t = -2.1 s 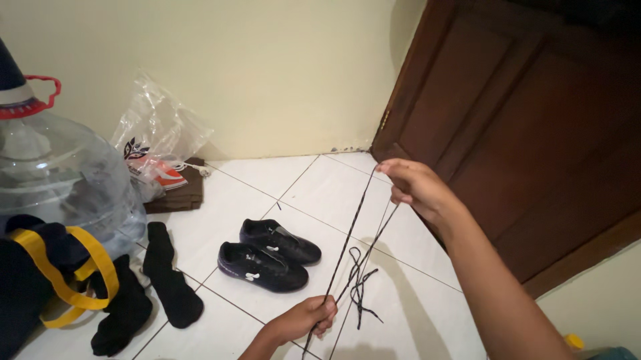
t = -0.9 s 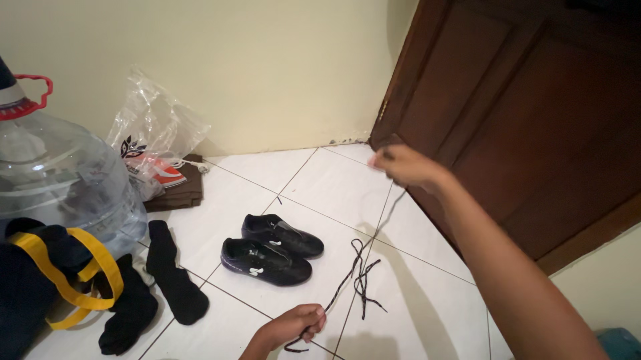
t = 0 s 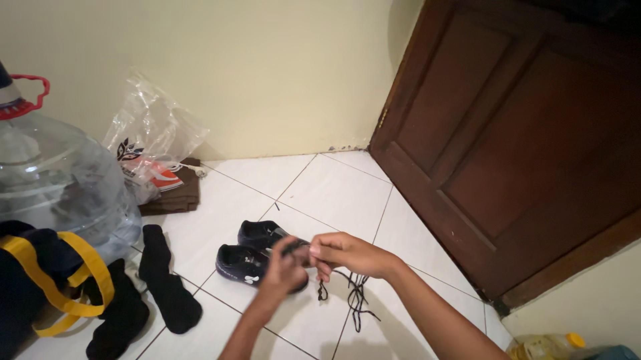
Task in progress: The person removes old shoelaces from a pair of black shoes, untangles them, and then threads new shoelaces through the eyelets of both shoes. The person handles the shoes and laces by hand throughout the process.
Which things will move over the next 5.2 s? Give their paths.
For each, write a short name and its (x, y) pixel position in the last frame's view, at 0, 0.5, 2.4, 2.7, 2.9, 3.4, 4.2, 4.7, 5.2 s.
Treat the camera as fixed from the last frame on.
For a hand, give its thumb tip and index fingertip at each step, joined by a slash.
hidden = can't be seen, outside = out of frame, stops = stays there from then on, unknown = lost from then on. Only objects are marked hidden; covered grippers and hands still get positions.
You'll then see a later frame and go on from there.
black shoelace: (320, 283) (339, 244) (362, 293) stops
black shoelace: (357, 293) (357, 293) (357, 293) (364, 271) (369, 269) (396, 255) (374, 273) (385, 239) (359, 238)
left hand: (301, 268)/(294, 240) (312, 304)/(317, 327) unknown
right hand: (312, 249)/(317, 267) (345, 177)/(349, 182) (345, 268)/(365, 256) (349, 306)/(357, 307) (355, 292)/(357, 297) (394, 247)/(393, 255) (383, 266)/(390, 242) (377, 261)/(366, 278) (370, 291)/(368, 307)

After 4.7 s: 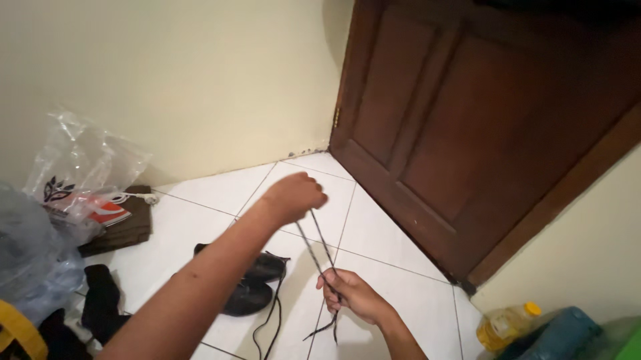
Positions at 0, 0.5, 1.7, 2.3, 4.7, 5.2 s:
black shoelace: (319, 250) (299, 252) (307, 317) (321, 288) stops
left hand: (304, 206)/(313, 205) (267, 194)/(266, 191) outside/(282, 352) outside unknown
right hand: (329, 270)/(321, 289) (330, 300)/(329, 317) outside (303, 328)/(311, 325) unknown

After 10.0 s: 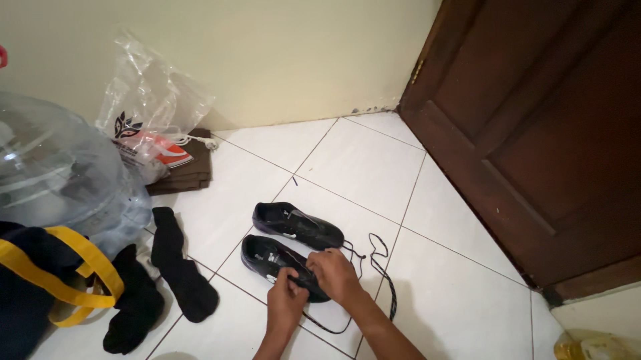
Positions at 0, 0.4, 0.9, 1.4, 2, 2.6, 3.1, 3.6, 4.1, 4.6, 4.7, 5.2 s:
black shoelace: (339, 332) (340, 331) (342, 333) (335, 331) (337, 329) (333, 330) (336, 330) (337, 331) (333, 329) (329, 328) (329, 329) (225, 250)
left hand: (304, 290)/(297, 278) (301, 288)/(294, 276) (305, 288)/(296, 274) (301, 289)/(299, 279) (303, 288)/(296, 283) (300, 285)/(298, 282) (301, 289)/(299, 267) (295, 277)/(300, 269) (295, 271)/(293, 270) (212, 228)/(208, 225) (192, 227)/(188, 225) (100, 229)/(89, 236)
right hand: (316, 266)/(311, 266) (312, 269)/(310, 266) (308, 281)/(305, 276) (306, 287)/(307, 280) (308, 281)/(306, 278) (306, 272)/(310, 265) (315, 270)/(312, 263) (312, 271)/(310, 267) (305, 279)/(308, 265) (305, 277)/(310, 263) (305, 278)/(312, 262) (309, 281)/(323, 256)

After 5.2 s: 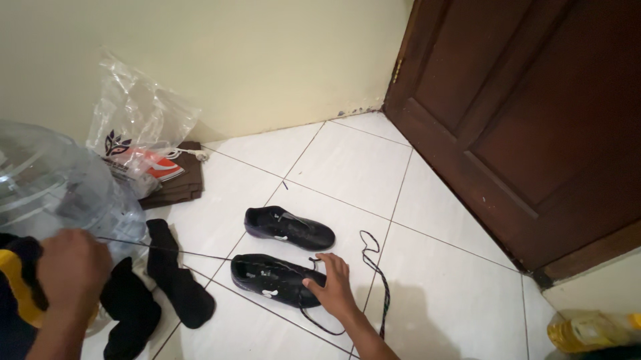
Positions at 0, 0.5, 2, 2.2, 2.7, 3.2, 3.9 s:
black shoelace: (220, 258) (323, 258) (320, 262) (318, 262) (232, 265) (205, 269) (305, 286)
left hand: (96, 246)/(86, 253) (225, 265)/(225, 242) (294, 284)/(291, 283) (288, 287)/(289, 284) (176, 244)/(170, 238) (108, 253)/(102, 247) (239, 299)/(236, 250)
right hand: (305, 282)/(317, 256) (298, 299)/(305, 289) (300, 305)/(304, 300) (296, 309)/(305, 285) (295, 310)/(309, 279) (300, 308)/(323, 274) (327, 291)/(326, 293)

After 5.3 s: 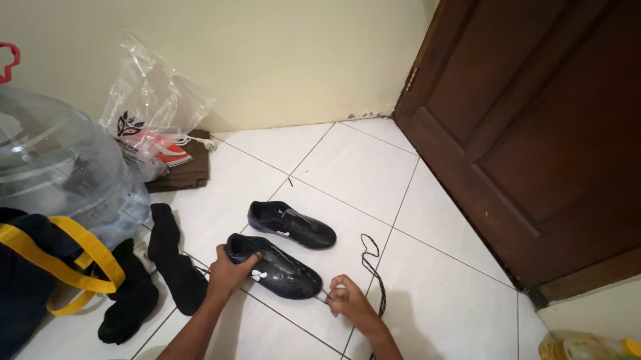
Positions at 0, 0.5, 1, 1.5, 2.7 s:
black shoelace: (319, 296) (239, 244) (226, 226) (230, 216) (309, 208)
black shoe with white logo: (273, 267) (272, 266) (271, 267) (260, 271) (285, 291)
left hand: (260, 256)/(233, 252) (228, 248)/(218, 247) (196, 198)/(189, 200) (213, 186)/(202, 188) (320, 145)/(317, 135)
right hand: (332, 305)/(331, 289) (297, 294)/(314, 260) (293, 291)/(317, 254) (277, 297)/(294, 258) (314, 173)/(300, 172)

